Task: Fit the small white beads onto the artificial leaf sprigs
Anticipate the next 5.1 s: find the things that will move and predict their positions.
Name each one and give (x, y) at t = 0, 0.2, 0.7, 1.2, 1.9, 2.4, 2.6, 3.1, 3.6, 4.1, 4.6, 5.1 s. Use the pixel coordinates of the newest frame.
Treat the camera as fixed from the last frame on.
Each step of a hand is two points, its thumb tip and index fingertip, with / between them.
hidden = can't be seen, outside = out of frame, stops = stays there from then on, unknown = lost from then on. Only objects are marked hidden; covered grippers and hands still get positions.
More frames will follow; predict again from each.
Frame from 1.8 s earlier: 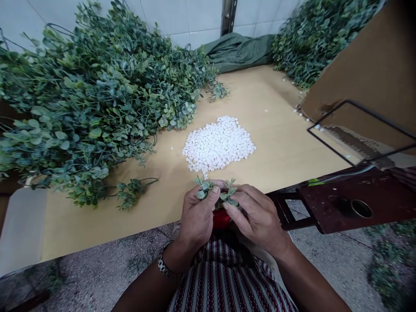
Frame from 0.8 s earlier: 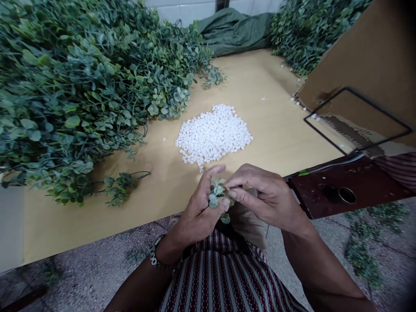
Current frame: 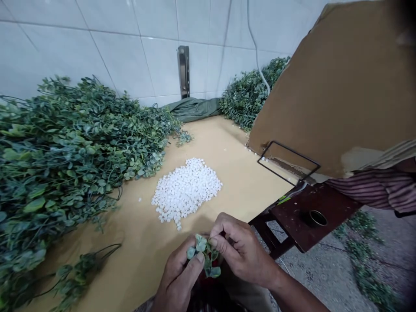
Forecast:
green artificial leaf sprig: (205, 253) (203, 250) (157, 243) (166, 239) (181, 237) (176, 243) (175, 239) (177, 235) (185, 235) (183, 236) (195, 236) (197, 232)
small white bead: hidden hidden hidden hidden (196, 231) (212, 218) (212, 218) (208, 225) (204, 234) (206, 234) (211, 228) (213, 227)
left hand: (204, 246)/(210, 246) (211, 251)/(211, 265) (165, 237)/(167, 254) (171, 235)/(171, 240) (189, 234)/(188, 234) (189, 239)/(187, 241) (188, 236)/(186, 236) (190, 234)/(187, 232) (198, 233)/(194, 230) (200, 234)/(193, 236) (208, 237)/(202, 246) (209, 235)/(202, 245)
right hand: (213, 236)/(215, 248) (213, 238)/(213, 250) (199, 211)/(193, 214) (202, 212)/(196, 215) (197, 233)/(194, 235) (218, 219)/(212, 220) (222, 210)/(219, 211) (222, 220)/(213, 223) (207, 230)/(203, 232) (206, 234)/(202, 236) (209, 228)/(212, 229) (211, 227)/(216, 229)

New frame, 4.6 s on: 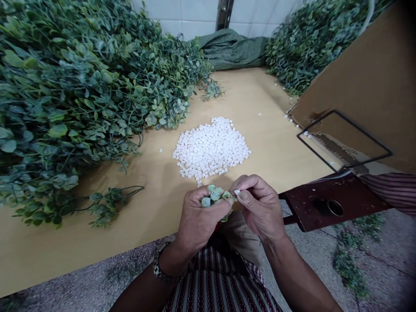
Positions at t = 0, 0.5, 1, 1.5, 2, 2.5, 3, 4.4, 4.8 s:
left hand: (232, 199)/(224, 206) (233, 198)/(223, 206) (231, 197)/(223, 204) (230, 197)/(223, 206) (231, 199)/(228, 207) (234, 199)/(231, 203) (225, 195)/(221, 201) (228, 194)/(231, 197) (225, 194)/(227, 194)
right hand: (237, 192)/(238, 194) (239, 191)/(241, 194) (238, 191)/(239, 194) (235, 194)/(236, 197) (236, 195)/(236, 199) (237, 197)/(237, 200) (234, 171)/(230, 174) (240, 192)/(240, 197) (237, 191)/(237, 194)

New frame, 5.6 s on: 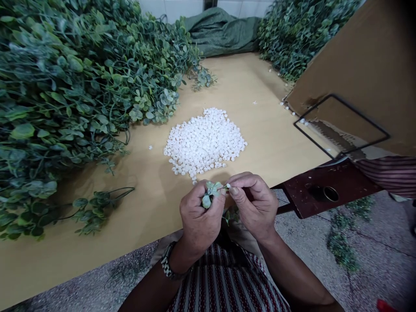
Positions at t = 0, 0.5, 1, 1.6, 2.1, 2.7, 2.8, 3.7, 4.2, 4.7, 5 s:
green artificial leaf sprig: (214, 192) (214, 193) (215, 192) (224, 202) (220, 199) (227, 204) (227, 205) (217, 200) (216, 200) (218, 197) (221, 200)
small white bead: hidden hidden hidden hidden (248, 218) (246, 225) (244, 225) (246, 227) (248, 230) (251, 230) (249, 223)
small white bead: (228, 185) (227, 187) hidden hidden hidden (234, 208) (232, 210) (223, 199) (223, 198) (227, 198) (228, 204)
left hand: (221, 189)/(217, 205) (218, 189)/(218, 207) (218, 189)/(217, 207) (214, 183)/(216, 193) (216, 185)/(218, 186) (227, 192)/(230, 195) (228, 193)/(231, 198) (218, 188)/(217, 187) (217, 188)/(217, 185) (218, 186)/(218, 182) (221, 187)/(223, 188)
right hand: (232, 187)/(232, 189) (229, 191)/(227, 193) (227, 192)/(224, 192) (231, 166)/(226, 169) (232, 166)/(230, 170) (237, 187)/(237, 187) (237, 189)/(236, 190) (230, 173)/(226, 176) (232, 175)/(229, 179) (225, 181)/(228, 187) (227, 184)/(230, 189)

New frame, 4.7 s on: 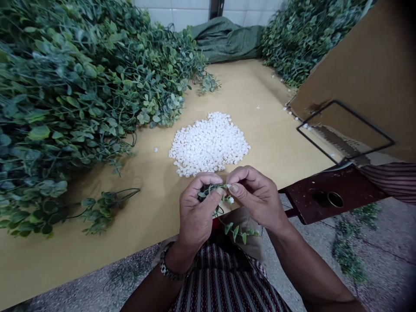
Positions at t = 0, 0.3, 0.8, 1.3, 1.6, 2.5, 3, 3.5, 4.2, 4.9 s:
green artificial leaf sprig: (222, 199) (226, 202) (227, 204) (226, 204) (227, 205) (229, 208) (231, 211) (230, 211) (226, 207) (226, 208)
small white bead: (231, 200) (233, 206) (232, 207) (232, 206) hidden hidden hidden hidden (233, 211) hidden
small white bead: hidden hidden (233, 184) (230, 184) (230, 185) (234, 189) (236, 192) (236, 189) (232, 187) (230, 188)
left hand: (223, 188)/(222, 184) (225, 189)/(227, 191) (226, 188)/(228, 192) (225, 188)/(229, 193) (222, 190)/(226, 195) (226, 194)/(235, 200) (230, 195)/(239, 204) (231, 194)/(236, 201) (226, 191)/(229, 196) (221, 192)/(227, 196)
right hand: (230, 184)/(232, 189) (231, 187)/(235, 191) (234, 185)/(236, 188) (232, 184)/(234, 187) (232, 185)/(233, 190) (235, 191)/(237, 196) (238, 194)/(241, 199) (236, 192)/(235, 193) (232, 189)/(234, 193) (231, 191)/(232, 194)

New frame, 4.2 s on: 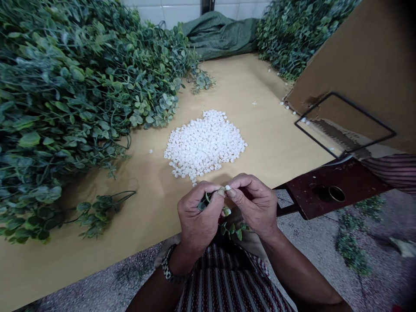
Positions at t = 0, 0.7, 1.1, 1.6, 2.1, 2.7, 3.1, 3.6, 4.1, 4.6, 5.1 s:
green artificial leaf sprig: (222, 207) (222, 208) (223, 209) (224, 213) (224, 214) (225, 216) (225, 215) (220, 211) (217, 208) stops
small white bead: (228, 187) (225, 188) (226, 189) (229, 191) (229, 194) (230, 194) (230, 192) (224, 188) (218, 184) stops
left hand: (221, 191)/(224, 196) (216, 192)/(222, 196) (217, 193)/(225, 198) (220, 196)/(228, 203) (222, 196)/(230, 204) (224, 197)/(230, 204) (224, 196)/(230, 203) (219, 190)/(224, 196) (213, 187)/(218, 190) stops
right hand: (227, 189)/(229, 192) (227, 191)/(227, 194) (228, 192)/(227, 196) (231, 194)/(231, 200) (232, 196)/(232, 201) (231, 197)/(232, 201) (230, 197)/(232, 200) (226, 194)/(221, 188) (223, 199)/(219, 184) (223, 203)/(218, 185) (224, 204)/(217, 185)

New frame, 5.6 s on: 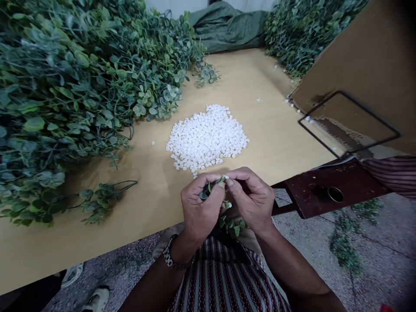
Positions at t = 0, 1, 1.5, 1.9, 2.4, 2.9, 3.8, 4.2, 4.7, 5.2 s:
green artificial leaf sprig: (222, 202) (224, 202) (224, 204) (224, 203) (224, 212) (225, 212) (223, 217) (224, 216) (218, 211) (217, 210)
small white bead: (229, 205) hidden hidden hidden hidden hidden hidden hidden (222, 215) (222, 215)
small white bead: (226, 178) (224, 178) (228, 181) (229, 182) (235, 193) (236, 193) (240, 204) (239, 205) (236, 172) hidden
left hand: (222, 185)/(225, 189) (218, 184)/(226, 191) (221, 186)/(228, 193) (223, 186)/(228, 193) (226, 192)/(229, 199) (228, 194)/(233, 203) (231, 200)/(235, 208) (231, 200)/(235, 209) (221, 191)/(222, 196) (221, 190)/(221, 197)
right hand: (228, 181)/(225, 178) (229, 184)/(221, 183) (231, 184)/(228, 181) (228, 186)/(227, 183) (233, 194)/(232, 194) (234, 193)/(233, 194) (240, 204)/(238, 204) (239, 204)/(238, 206) (243, 171)/(240, 170) (238, 171)/(234, 177)

